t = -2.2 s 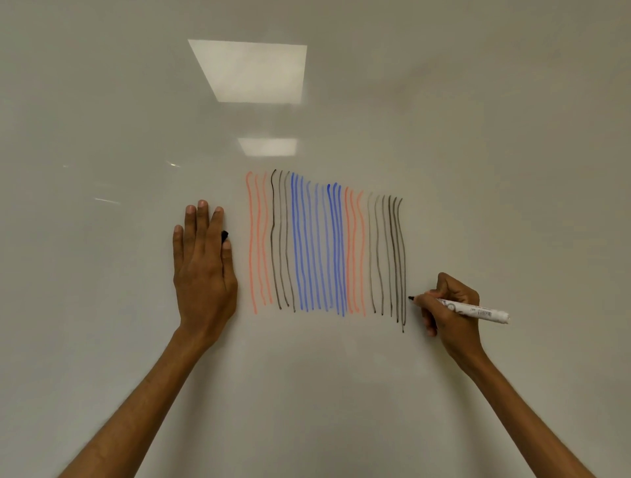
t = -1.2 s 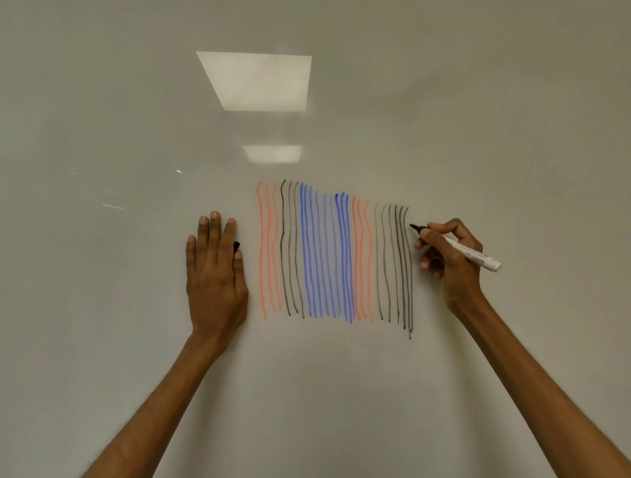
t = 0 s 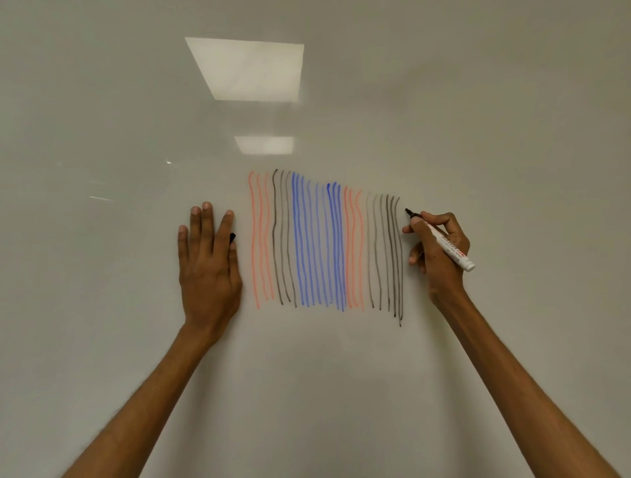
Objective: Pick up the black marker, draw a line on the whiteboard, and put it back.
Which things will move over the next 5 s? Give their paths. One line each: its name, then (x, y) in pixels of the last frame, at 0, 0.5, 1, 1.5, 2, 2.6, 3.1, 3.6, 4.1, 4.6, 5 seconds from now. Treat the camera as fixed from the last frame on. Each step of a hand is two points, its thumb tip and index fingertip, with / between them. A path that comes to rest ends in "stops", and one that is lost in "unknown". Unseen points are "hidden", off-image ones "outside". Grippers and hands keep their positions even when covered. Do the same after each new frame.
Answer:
black whiteboard marker: (442, 240) (442, 253) (448, 291) (452, 318) (453, 321) (445, 223) (451, 268) (450, 336) outside outside outside
black marker cap: (233, 238) (233, 238) (232, 239) (231, 239) (232, 241) (229, 243) (230, 247) (236, 317) outside outside outside
left hand: (228, 242)/(220, 210) (229, 242)/(221, 210) (228, 243)/(220, 212) (227, 244)/(218, 213) (228, 245)/(219, 213) (226, 247)/(213, 216) (229, 253)/(216, 225) (232, 326)/(223, 297) outside outside outside
right hand: (416, 220)/(422, 224) (416, 235)/(421, 242) (418, 272)/(429, 282) (421, 299)/(434, 313) (420, 313)/(434, 326) (417, 210)/(421, 212) (420, 255)/(426, 262) (419, 325)/(427, 333) outside outside outside

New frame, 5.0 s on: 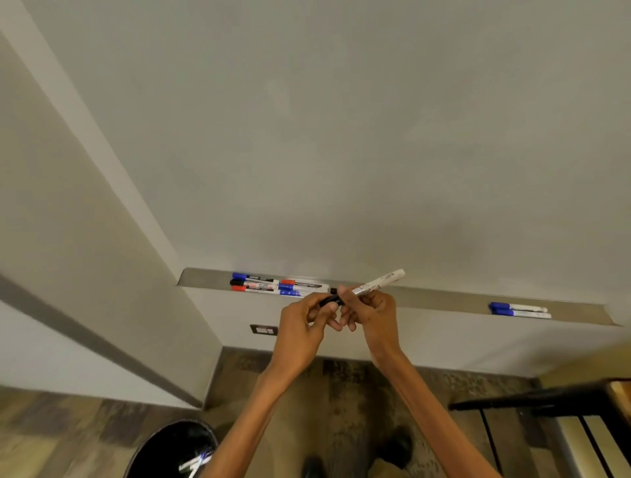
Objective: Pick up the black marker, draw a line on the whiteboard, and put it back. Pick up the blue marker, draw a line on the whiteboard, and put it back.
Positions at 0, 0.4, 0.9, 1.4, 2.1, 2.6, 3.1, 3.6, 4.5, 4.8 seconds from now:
black whiteboard marker: (366, 287) (322, 313) (203, 384) (105, 463) (163, 467) hidden hidden hidden hidden hidden
black marker cap: (330, 300) (293, 328) (178, 409) outside hidden hidden hidden hidden hidden hidden
left hand: (335, 303)/(344, 297) (299, 329)/(304, 326) (181, 411)/(183, 402) outside (148, 451)/(147, 445) (284, 361)/(286, 364) (417, 323)/(417, 319) (501, 303)/(497, 298) (505, 292)/(504, 296) (497, 293)/(497, 293)
right hand: (342, 288)/(338, 298) (304, 315)/(302, 327) (205, 380)/(208, 378) (116, 460)/(132, 447) (178, 417)/(174, 421) (308, 341)/(306, 344) (437, 308)/(432, 313) (525, 312)/(522, 309) (521, 305)/(530, 292) (503, 297)/(499, 294)

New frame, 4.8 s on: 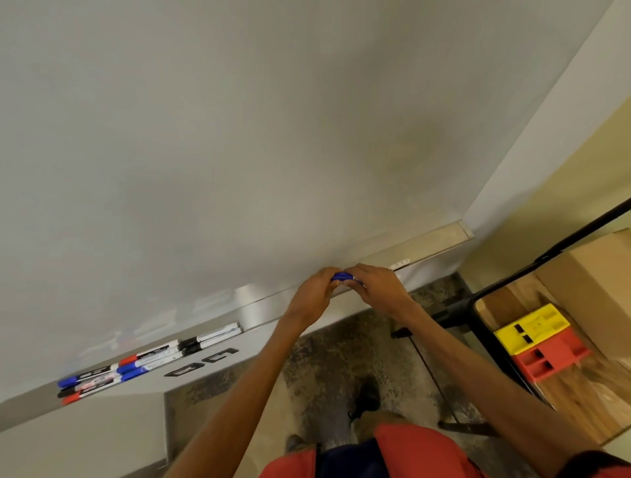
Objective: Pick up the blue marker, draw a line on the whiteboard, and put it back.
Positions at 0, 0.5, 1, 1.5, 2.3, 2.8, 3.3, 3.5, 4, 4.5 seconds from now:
blue whiteboard marker: (355, 279) (298, 327) (219, 356) (79, 262) hidden hidden hidden hidden hidden outside
blue marker cap: (341, 276) (284, 321) (191, 347) outside hidden hidden hidden hidden hidden hidden
left hand: (338, 279)/(342, 274) (269, 325)/(279, 322) (182, 354)/(193, 345) outside/(23, 304) unknown
right hand: (346, 280)/(345, 273) (282, 325)/(299, 316) (184, 367)/(223, 346) (66, 261)/(53, 255) unknown

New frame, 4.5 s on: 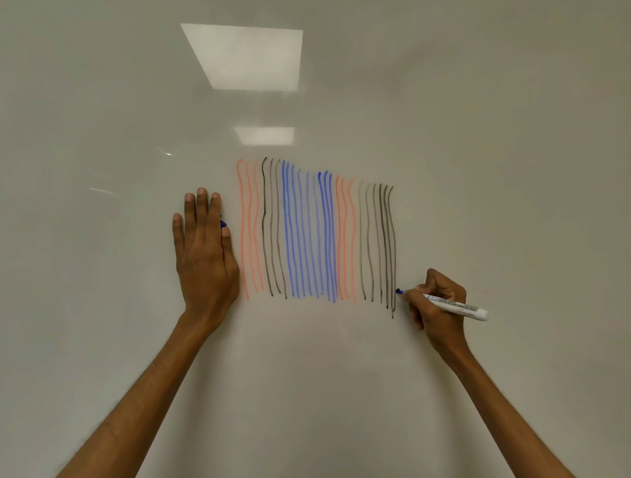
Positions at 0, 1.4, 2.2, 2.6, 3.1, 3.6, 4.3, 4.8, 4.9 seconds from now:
blue whiteboard marker: (443, 304) (456, 305) (434, 219) (443, 260) (445, 303) (459, 274) (438, 230) (447, 281) (447, 288)
left hand: (219, 228)/(205, 194) (218, 229)/(204, 198) (220, 230)/(205, 198) (220, 230)/(204, 198) (220, 231)/(204, 199) (221, 231)/(200, 201) (220, 233)/(201, 203) (216, 237)/(206, 211) (216, 241)/(206, 216)
right hand: (405, 288)/(430, 303) (416, 293)/(433, 303) (405, 203)/(414, 213) (410, 244)/(424, 255) (410, 285)/(426, 299) (422, 259)/(436, 272) (408, 216)/(420, 225) (409, 272)/(422, 284) (408, 280)/(423, 292)

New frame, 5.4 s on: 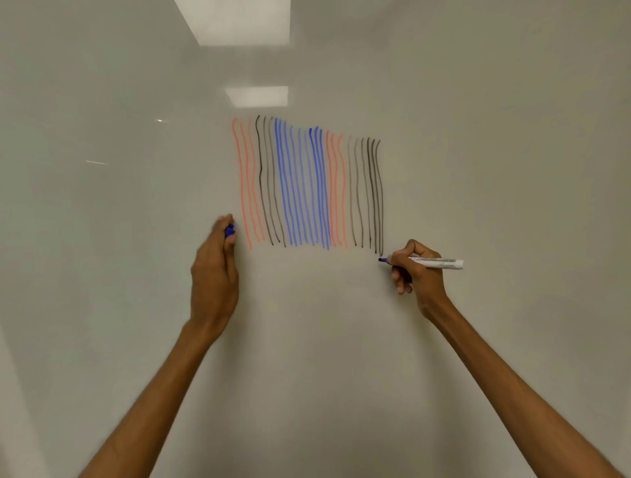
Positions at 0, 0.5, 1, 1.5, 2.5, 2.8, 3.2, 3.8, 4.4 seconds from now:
blue whiteboard marker: (423, 262) (373, 370) (346, 444) outside outside outside outside outside hidden
blue marker cap: (230, 231) (308, 399) (309, 467) outside outside outside outside outside hidden
left hand: (229, 238)/(226, 218) (309, 405)/(310, 395) (311, 466)/(317, 462) outside outside outside outside outside outside
right hand: (390, 255)/(395, 265) (346, 369)/(343, 371) (321, 450)/(321, 454) outside outside outside outside outside outside

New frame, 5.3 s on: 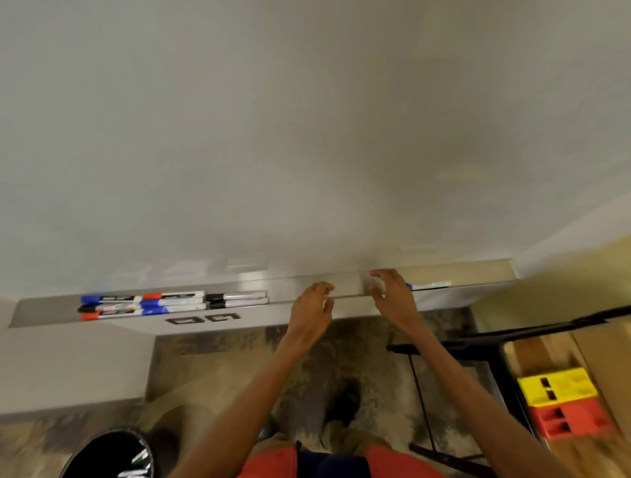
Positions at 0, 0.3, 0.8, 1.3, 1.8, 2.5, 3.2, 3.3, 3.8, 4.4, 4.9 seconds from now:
blue whiteboard marker: (425, 286) (416, 288) (411, 292) (392, 288) (343, 315) (274, 208) hidden hidden hidden hidden hidden
blue marker cap: (409, 287) (400, 289) (397, 290) (382, 280) (328, 303) (212, 218) hidden hidden hidden hidden hidden
left hand: (332, 298)/(333, 287) (388, 283)/(385, 273) (394, 290)/(395, 286) (388, 281)/(389, 278) (325, 307)/(333, 308) (199, 231)/(200, 223) unknown
right hand: (373, 291)/(372, 278) (406, 291)/(408, 279) (408, 294)/(403, 285) (387, 286)/(386, 283) (331, 311)/(338, 309) (256, 214)/(255, 203) unknown

